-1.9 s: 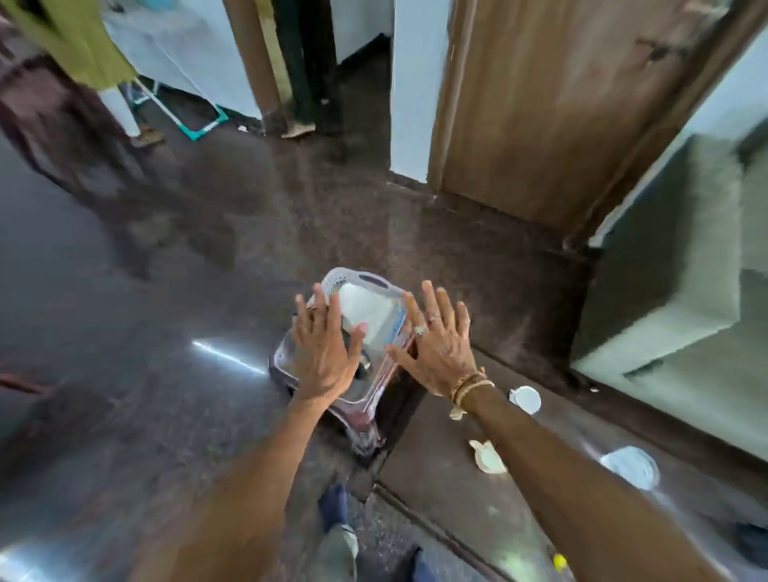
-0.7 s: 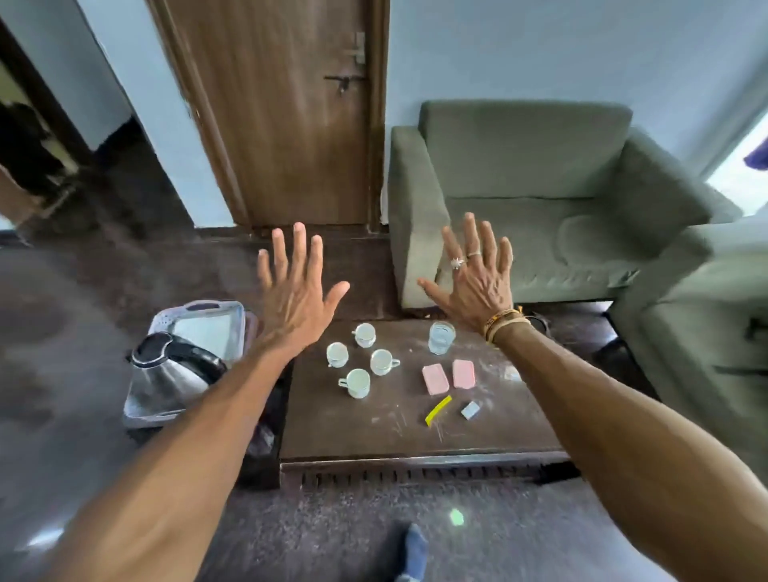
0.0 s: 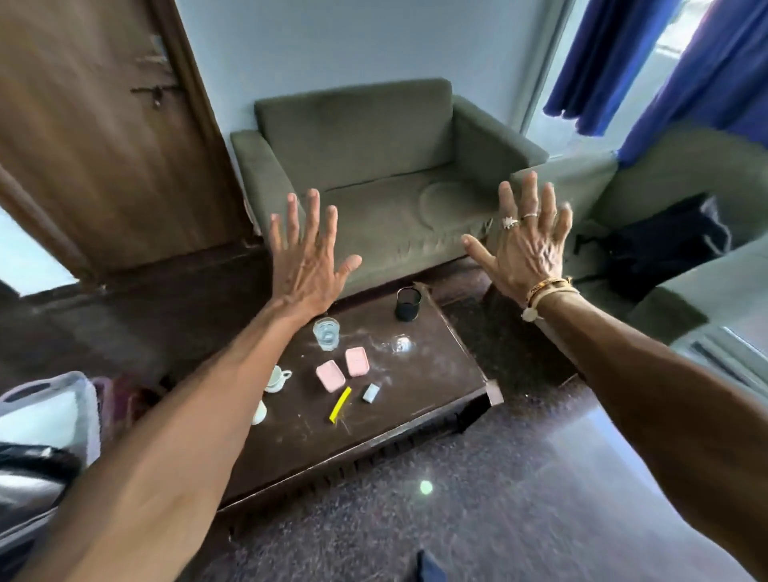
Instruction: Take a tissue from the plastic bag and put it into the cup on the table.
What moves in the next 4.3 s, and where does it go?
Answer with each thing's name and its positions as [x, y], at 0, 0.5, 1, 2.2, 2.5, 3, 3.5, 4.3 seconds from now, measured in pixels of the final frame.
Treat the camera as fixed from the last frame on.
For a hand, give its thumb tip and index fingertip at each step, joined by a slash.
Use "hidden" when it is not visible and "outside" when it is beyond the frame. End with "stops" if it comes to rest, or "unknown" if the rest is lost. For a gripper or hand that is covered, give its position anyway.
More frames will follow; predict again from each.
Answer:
left hand: [354, 260]/[326, 210] [416, 255]/[387, 209] [348, 266]/[308, 222] [195, 331]/[133, 303] [110, 374]/[39, 352] outside outside outside
right hand: [467, 240]/[507, 190] [530, 248]/[573, 206] [449, 243]/[477, 196] [282, 288]/[296, 233] [191, 319]/[207, 261] [3, 343]/[25, 278] outside outside/[3, 343]

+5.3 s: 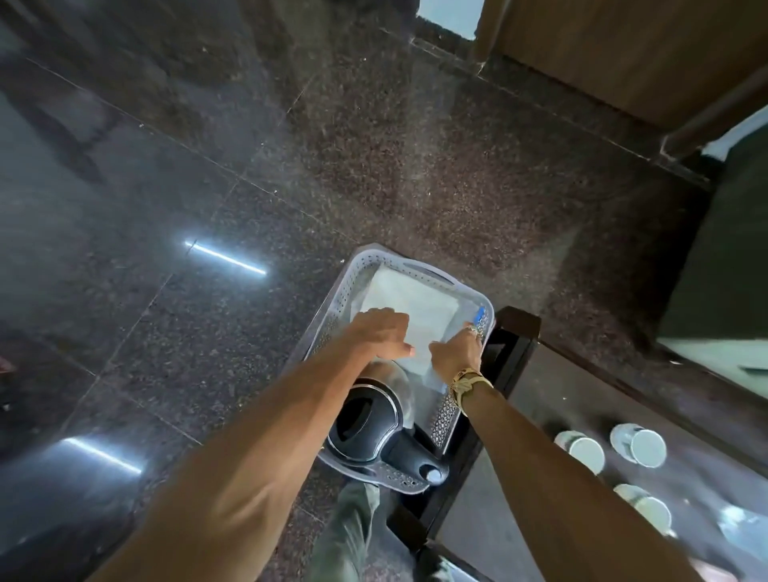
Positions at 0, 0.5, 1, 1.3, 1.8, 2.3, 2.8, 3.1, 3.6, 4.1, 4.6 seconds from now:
clear zip bag with blue seal: [418, 310] [420, 309] [417, 317] [415, 316] [414, 324] [421, 328] [417, 336] [416, 317] [438, 305] [513, 328] [612, 372]
stack of white tissues: [410, 307] [410, 307] [413, 314] [412, 313] [408, 319] [413, 324] [411, 335] [410, 316] [429, 303] [494, 326] [584, 345]
left hand: [411, 346]/[400, 327] [411, 345]/[396, 320] [397, 328]/[374, 303] [397, 321]/[375, 305] [425, 329]/[423, 328] [420, 318]/[426, 311] [409, 301]/[410, 305] [397, 288]/[400, 294] [412, 272]/[427, 275] [479, 306]/[507, 293] [610, 307]/[518, 226]
right hand: [437, 347]/[460, 334] [435, 327]/[457, 328] [443, 331]/[445, 332] [451, 317]/[441, 331] [440, 333]/[425, 332] [454, 323]/[437, 330] [430, 347]/[428, 343] [434, 332]/[433, 328] [477, 321]/[481, 309] [537, 328]/[565, 318] [675, 355]/[647, 347]

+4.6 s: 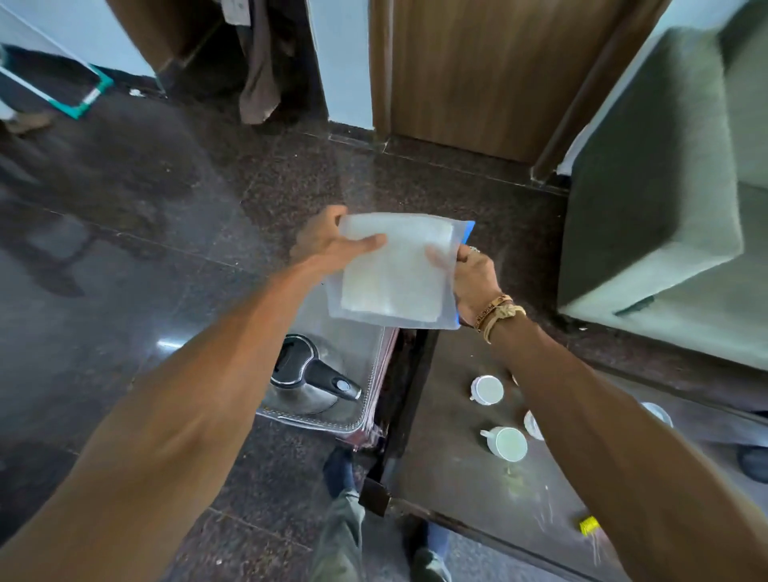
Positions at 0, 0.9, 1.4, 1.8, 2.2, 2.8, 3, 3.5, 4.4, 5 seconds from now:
clear zip bag with blue seal: [397, 270] [469, 261] [481, 277] [459, 286] [436, 269] [424, 266] [433, 276] [433, 282] [388, 261] [412, 245]
stack of white tissues: [395, 268] [466, 268] [479, 285] [456, 288] [427, 271] [417, 266] [426, 275] [441, 285] [492, 275] [448, 313]
left hand: [386, 238]/[347, 215] [466, 226]/[441, 252] [483, 262]/[452, 275] [427, 265]/[417, 272] [401, 241]/[393, 267] [392, 265]/[388, 256] [399, 271]/[394, 261] [376, 256]/[384, 261] [333, 246]/[343, 249] [356, 257]/[349, 253]
right hand: [424, 254]/[427, 261] [460, 243]/[465, 255] [474, 263]/[473, 274] [491, 265]/[484, 273] [481, 253]/[475, 255] [460, 256]/[476, 259] [450, 273]/[457, 261] [464, 288]/[459, 269] [500, 291]/[486, 281] [462, 298]/[453, 291]

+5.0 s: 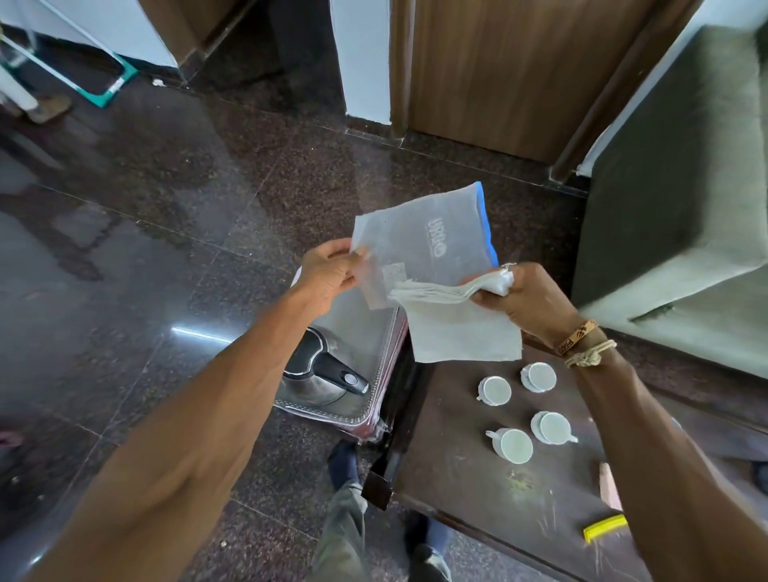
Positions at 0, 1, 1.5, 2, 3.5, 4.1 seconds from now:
clear zip bag with blue seal: [425, 242] [439, 298] [446, 283] [440, 298] [350, 291] [346, 295]
stack of white tissues: [458, 312] [468, 309] [491, 308] [470, 311] [364, 323] [375, 323]
left hand: [368, 252]/[361, 247] [468, 284]/[459, 268] [424, 263]/[422, 253] [449, 277]/[433, 275] [310, 312]/[297, 308] [299, 315]/[295, 305]
right hand: [473, 297]/[464, 289] [499, 287]/[475, 280] [533, 297]/[495, 275] [501, 304]/[460, 278] [372, 326]/[380, 323] [387, 325]/[394, 321]

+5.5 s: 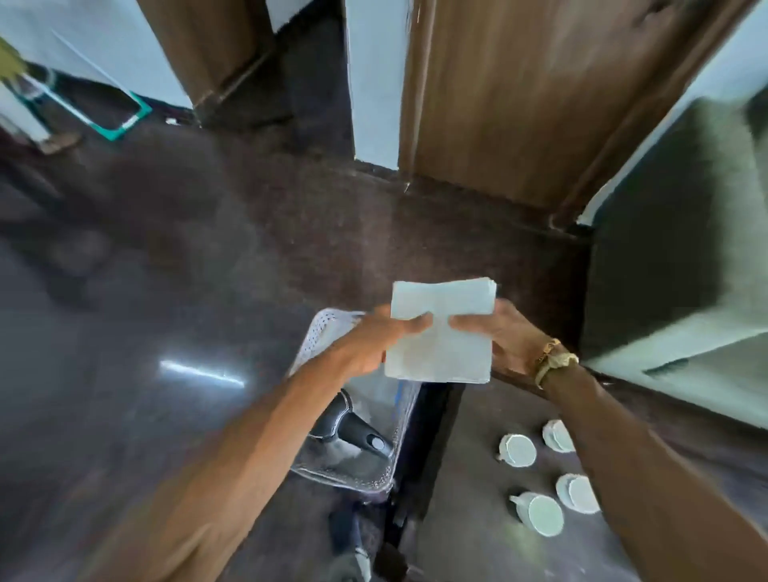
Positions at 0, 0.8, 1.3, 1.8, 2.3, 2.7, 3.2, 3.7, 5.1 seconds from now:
stack of white tissues: [442, 331] [717, 482] outside outside outside outside outside outside outside
left hand: [432, 322]/[436, 319] [722, 452]/[686, 422] outside outside outside outside outside outside outside
right hand: [448, 327]/[440, 309] outside/[732, 437] outside outside outside outside outside outside outside

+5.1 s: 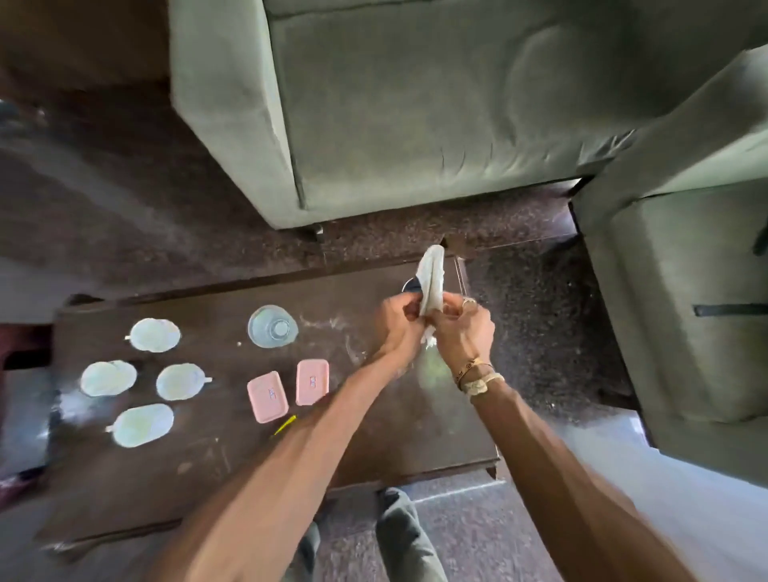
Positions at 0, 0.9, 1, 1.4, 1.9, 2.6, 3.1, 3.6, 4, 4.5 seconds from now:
stack of white tissues: [431, 286] [428, 282] [426, 280] [424, 272] [427, 285] [430, 290] [431, 291] [426, 290] [427, 291] [427, 304]
left hand: [424, 324]/[429, 316] [417, 311]/[418, 299] [418, 310]/[419, 301] [414, 301]/[412, 295] [413, 300]/[406, 303] [415, 309]/[420, 274] [418, 303]/[412, 285] [419, 302]/[413, 297] [406, 308]/[404, 300] [418, 324]/[404, 267]
right hand: [428, 310]/[423, 303] [428, 302]/[428, 300] [431, 302]/[433, 301] [429, 296]/[432, 295] [431, 300]/[436, 306] [442, 307]/[449, 283] [442, 306]/[441, 299] [434, 303]/[434, 310] [427, 304]/[458, 284] [438, 306]/[495, 264]

